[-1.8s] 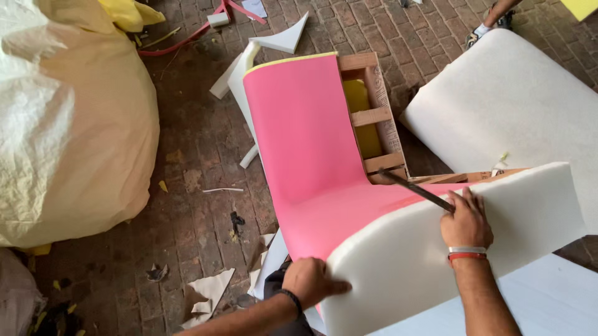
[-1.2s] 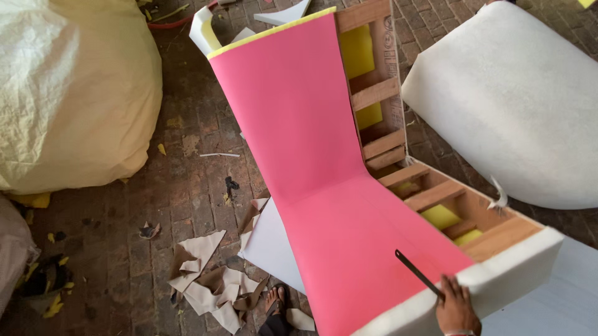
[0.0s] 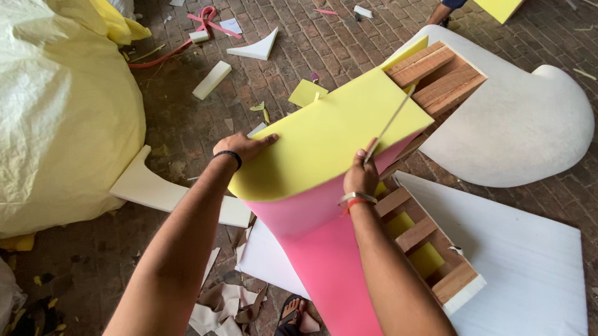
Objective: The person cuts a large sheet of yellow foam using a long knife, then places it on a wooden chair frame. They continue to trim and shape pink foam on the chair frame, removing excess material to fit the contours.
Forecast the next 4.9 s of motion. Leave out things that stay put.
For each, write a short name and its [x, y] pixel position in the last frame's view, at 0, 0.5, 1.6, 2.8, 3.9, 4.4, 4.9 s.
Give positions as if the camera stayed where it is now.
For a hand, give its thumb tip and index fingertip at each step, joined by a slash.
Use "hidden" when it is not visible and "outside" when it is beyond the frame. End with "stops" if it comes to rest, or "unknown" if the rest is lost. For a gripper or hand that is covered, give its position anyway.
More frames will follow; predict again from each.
wooden chair frame with pink and yellow foam: [346, 187] [345, 204] [329, 209] [338, 236] [465, 326] stops
long knife blade: [390, 123] [375, 157] [386, 229] outside outside hidden hidden
left hand: [276, 136]/[247, 147] [260, 218]/[242, 230] [299, 200]/[287, 163] [320, 237]/[293, 193] unknown
right hand: [365, 153]/[375, 141] [363, 189]/[356, 181] [382, 276]/[390, 265] outside outside outside outside

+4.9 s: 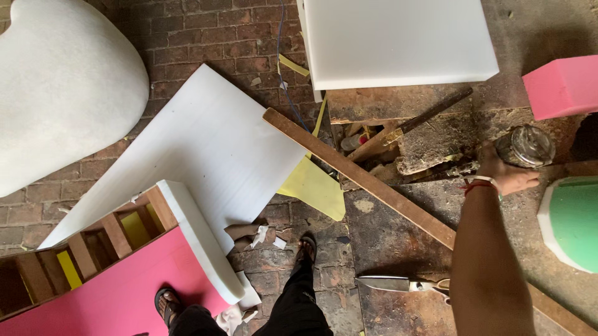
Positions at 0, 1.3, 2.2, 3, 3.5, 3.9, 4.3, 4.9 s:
wooden chair frame with pink and yellow foam: [121, 271] [121, 271] [121, 271] [121, 271] [121, 271] [121, 271] outside outside
glue-crusted metal spray gun: [520, 149] [321, 83] [34, 149] [56, 205] [21, 166] outside outside outside
blue air hose: [283, 84] [218, 102] [58, 22] [115, 99] [61, 73] outside outside outside
left hand: [167, 332]/[154, 317] [286, 182]/[262, 155] [140, 208]/[152, 214] [126, 332]/[119, 319] [79, 321]/[81, 314] outside outside outside
right hand: [502, 134]/[537, 172] [296, 105]/[361, 60] [117, 224]/[126, 170] [139, 227]/[123, 208] [108, 191]/[98, 172] outside outside outside

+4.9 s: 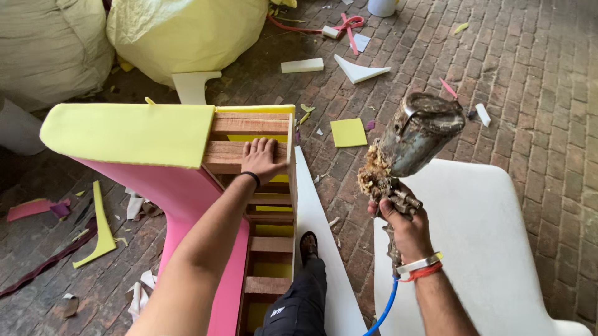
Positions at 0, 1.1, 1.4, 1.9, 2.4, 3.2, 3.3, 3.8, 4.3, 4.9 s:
wooden chair frame with pink and yellow foam: [196, 187] [196, 169] [204, 168] [207, 142] [207, 148] [216, 154] [215, 154] [216, 155] [218, 154] [220, 146]
glue-crusted metal spray gun: [409, 149] [286, 60] [275, 75] [282, 82] [288, 88] [259, 77] [255, 73] [253, 68] [282, 78] [294, 74]
blue air hose: [386, 308] [352, 131] [349, 127] [352, 131] [348, 139] [337, 116] [333, 116] [328, 112] [355, 111] [357, 117]
left hand: [289, 163]/[271, 137] [256, 134]/[254, 146] [246, 142]/[244, 156] [244, 121]/[237, 123] [259, 122]/[252, 123] [234, 121]/[233, 118] [234, 121]/[234, 117] [232, 121]/[233, 119] [233, 121]/[233, 118] [237, 120]/[238, 117]
right hand: [383, 199]/[380, 186] [302, 94]/[294, 90] [297, 103]/[288, 101] [302, 106]/[293, 104] [308, 109]/[299, 109] [282, 96]/[273, 100] [277, 94]/[269, 98] [274, 91]/[269, 95] [307, 97]/[299, 101] [316, 92]/[306, 99]

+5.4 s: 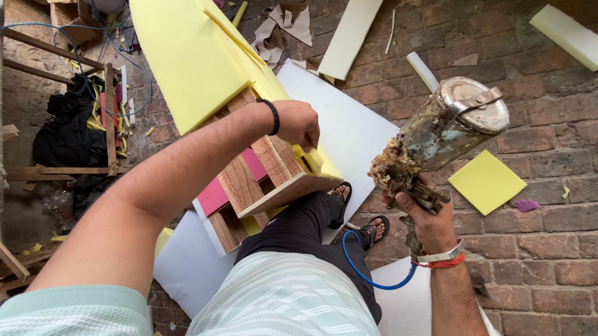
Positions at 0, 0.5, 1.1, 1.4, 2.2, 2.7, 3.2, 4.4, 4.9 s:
wooden chair frame with pink and yellow foam: [248, 135] [240, 124] [230, 123] [230, 132] [227, 124] [228, 130] [228, 126] [220, 134] [220, 129]
glue-crusted metal spray gun: [433, 140] [420, 133] [402, 123] [396, 119] [339, 48] [336, 38] [373, 92] [362, 107] [302, 84]
blue air hose: [374, 284] [364, 275] [357, 266] [355, 266] [367, 247] [362, 241] [401, 289] [406, 297] [346, 275]
left hand: [306, 152]/[313, 148] [307, 171]/[311, 170] [266, 87]/[259, 97] [274, 88]/[261, 99] [212, 101]/[213, 85] [214, 97]/[218, 83] [216, 91]/[219, 75] [186, 109]/[192, 86] [190, 101]/[199, 83]
right hand: [399, 194]/[399, 175] [386, 186]/[386, 167] [373, 176]/[376, 157] [368, 174]/[370, 157] [330, 133]/[337, 105] [328, 128]/[336, 100] [357, 177]/[362, 150] [352, 195]/[360, 165] [297, 176]/[302, 151]

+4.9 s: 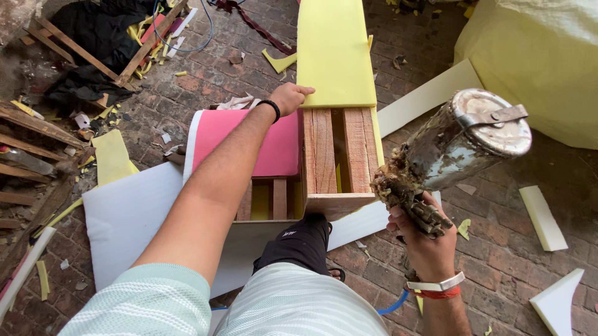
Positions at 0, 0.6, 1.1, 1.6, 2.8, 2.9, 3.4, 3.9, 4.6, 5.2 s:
wooden chair frame with pink and yellow foam: [304, 131] [302, 134] [303, 135] [300, 136] [298, 133] [300, 131] [299, 132] [312, 144] [318, 174] [308, 174]
glue-crusted metal spray gun: [444, 154] [421, 184] [430, 188] [479, 216] [463, 189] [469, 197] [529, 242] [499, 276] [314, 306] outside
blue air hose: [394, 306] outside outside outside [434, 334] outside outside outside [172, 298] [147, 298]
left hand: [303, 97]/[316, 90] [301, 99]/[313, 88] [298, 104]/[312, 89] [298, 103]/[309, 91] [314, 84]/[311, 94] [314, 84]/[309, 96] [319, 95]/[319, 93] [335, 106]/[336, 97] [312, 133]/[340, 109] [299, 136]/[326, 108]
right hand: [394, 210]/[402, 194] [393, 247]/[395, 229] [395, 251]/[397, 233] [427, 268]/[434, 248] [417, 247]/[421, 230] [422, 253]/[425, 237] [453, 269]/[460, 253] [423, 291]/[434, 278] [267, 291]/[278, 288] outside

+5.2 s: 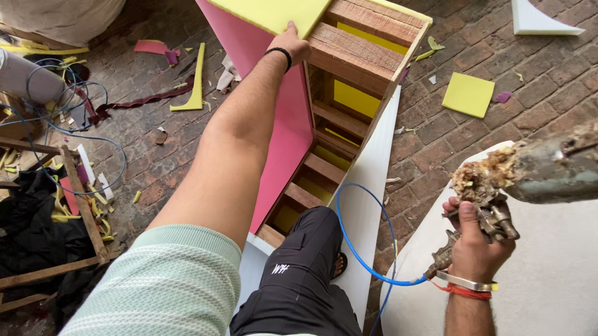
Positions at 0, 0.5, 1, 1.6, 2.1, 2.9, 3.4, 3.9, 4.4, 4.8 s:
wooden chair frame with pink and yellow foam: [308, 117] [306, 108] [287, 112] [81, 290] stops
glue-crusted metal spray gun: [523, 182] [495, 238] outside outside outside outside outside outside outside hidden
blue air hose: [360, 261] [333, 303] [285, 326] outside outside outside outside outside outside outside
left hand: [298, 53]/[288, 16] [296, 77]/[284, 34] [298, 110]/[298, 68] outside outside outside outside outside outside outside
right hand: [466, 200]/[475, 193] [426, 247]/[439, 236] outside outside outside outside outside outside outside outside

